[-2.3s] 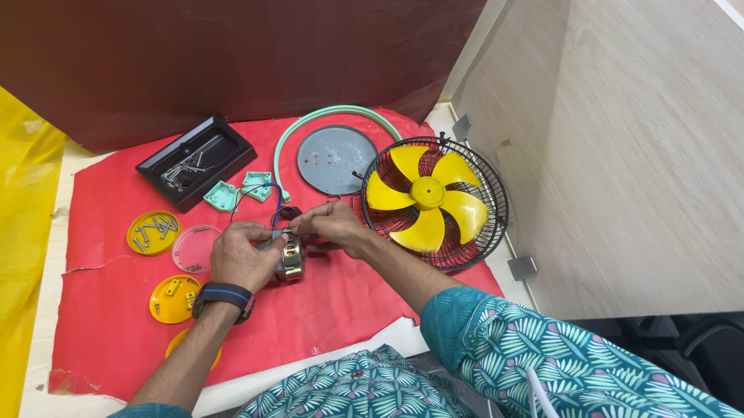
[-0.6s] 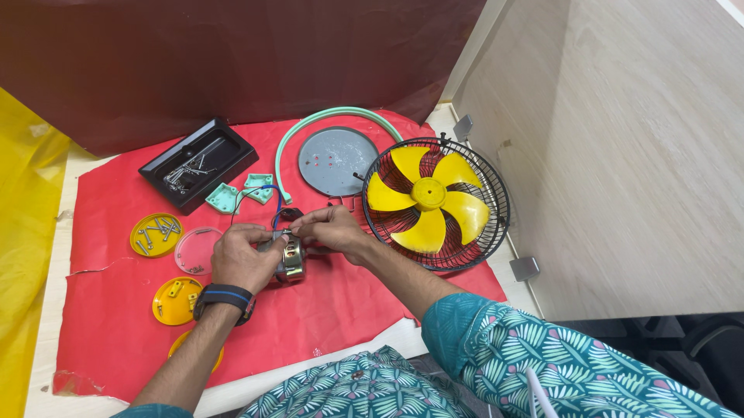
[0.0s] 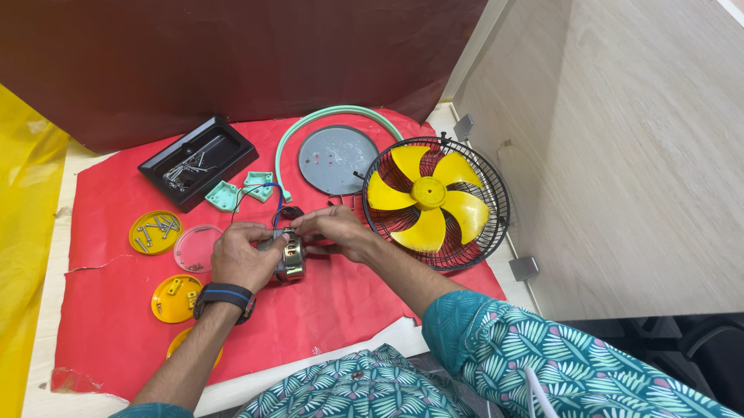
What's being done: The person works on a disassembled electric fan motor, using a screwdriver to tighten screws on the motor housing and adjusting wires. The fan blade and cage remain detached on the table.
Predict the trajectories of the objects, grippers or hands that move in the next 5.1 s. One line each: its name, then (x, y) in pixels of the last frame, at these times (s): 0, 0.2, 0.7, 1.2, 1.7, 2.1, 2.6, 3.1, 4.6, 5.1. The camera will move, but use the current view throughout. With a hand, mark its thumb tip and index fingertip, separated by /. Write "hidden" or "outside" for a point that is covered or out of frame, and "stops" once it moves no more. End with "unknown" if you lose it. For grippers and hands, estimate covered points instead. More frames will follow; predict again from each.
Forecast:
long silver screw: hidden hidden hidden hidden hidden hidden hidden (162, 228) (159, 226) (278, 215)
left hand: (284, 239)/(271, 234) (284, 239)/(271, 233) (285, 239)/(271, 233) (265, 231)/(260, 231) (268, 219)/(267, 206) (267, 215)/(263, 210) (148, 240)/(139, 236) (157, 235)/(148, 232) (159, 230)/(151, 232) (277, 219)/(275, 211)
right hand: (300, 229)/(295, 227) (303, 228)/(294, 223) (299, 224)/(294, 226) (299, 230)/(293, 225) (303, 231)/(298, 226) (304, 227)/(298, 224) (303, 225)/(299, 223) (304, 228)/(299, 226) (304, 224)/(299, 219) (285, 214)/(283, 216)

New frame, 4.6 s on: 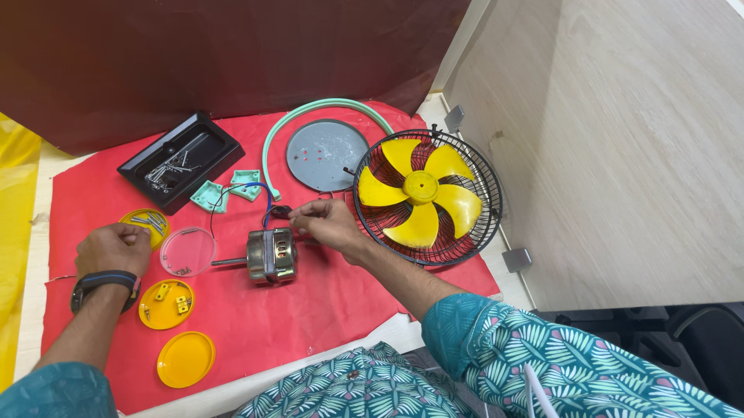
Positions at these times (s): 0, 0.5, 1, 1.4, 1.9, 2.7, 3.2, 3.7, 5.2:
long silver screw: (145, 228) (267, 215) (268, 235) (272, 234) (273, 233) (275, 234) (275, 235) (274, 234) hidden
left hand: (145, 233)/(138, 234) (266, 219)/(264, 211) (277, 242)/(256, 226) (276, 240)/(261, 234) stops
right hand: (294, 223)/(290, 218) (274, 213)/(272, 215) (291, 224)/(302, 226) (288, 227)/(296, 232) (288, 227)/(293, 231) (287, 228)/(289, 232) (285, 231)/(290, 232) (285, 229)/(289, 231) (282, 225)/(294, 232)

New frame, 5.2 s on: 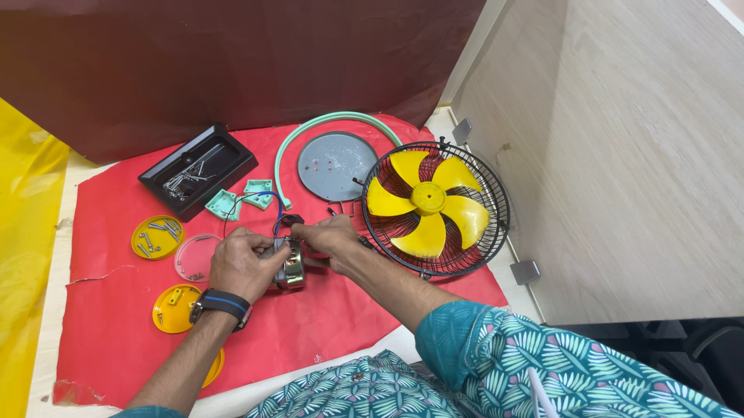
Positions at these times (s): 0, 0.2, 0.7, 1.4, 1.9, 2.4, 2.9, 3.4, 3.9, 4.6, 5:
left hand: (288, 248)/(271, 246) (288, 248)/(270, 246) (287, 247)/(270, 244) (287, 247)/(269, 244) (286, 247)/(270, 246) (287, 248)/(268, 247) (264, 234)/(267, 241) (267, 240)/(268, 239) stops
right hand: (292, 233)/(303, 239) (292, 233)/(301, 240) (297, 231)/(300, 237) (293, 238)/(298, 237) (296, 239)/(301, 238) (298, 236)/(300, 237) (295, 241)/(295, 239) (299, 239)/(296, 239) (294, 238)/(295, 240) (294, 238)/(292, 229) (297, 242)/(290, 237)

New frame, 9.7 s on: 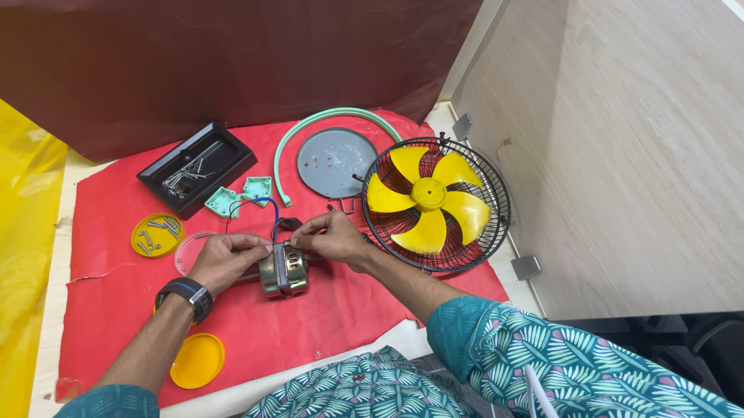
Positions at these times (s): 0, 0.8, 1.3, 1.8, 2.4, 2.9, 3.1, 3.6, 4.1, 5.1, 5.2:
metal fan motor with wires: (282, 271) (288, 267) (295, 258) (298, 253) (295, 246) (290, 243) (287, 242) (288, 237) stops
black-handled screwdriver: (366, 237) (366, 237) (366, 237) (361, 232) (355, 228) (351, 226) (350, 222) (361, 233) stops
left hand: (266, 248)/(270, 248) (280, 278)/(262, 243) (307, 301)/(268, 278) (274, 249)/(271, 222) (302, 274)/(292, 217) (295, 272)/(285, 215) (294, 269)/(282, 214) (293, 266)/(272, 212) (278, 261)/(277, 247) stops
right hand: (295, 243)/(293, 244) (298, 294)/(296, 232) (318, 261)/(307, 225) (354, 236)/(343, 220) (362, 249)/(353, 236) (363, 250)/(353, 227) (359, 239)/(359, 230) (373, 239)/(354, 229) (376, 230)/(360, 222) (373, 237)/(359, 228) (372, 237)/(358, 228)

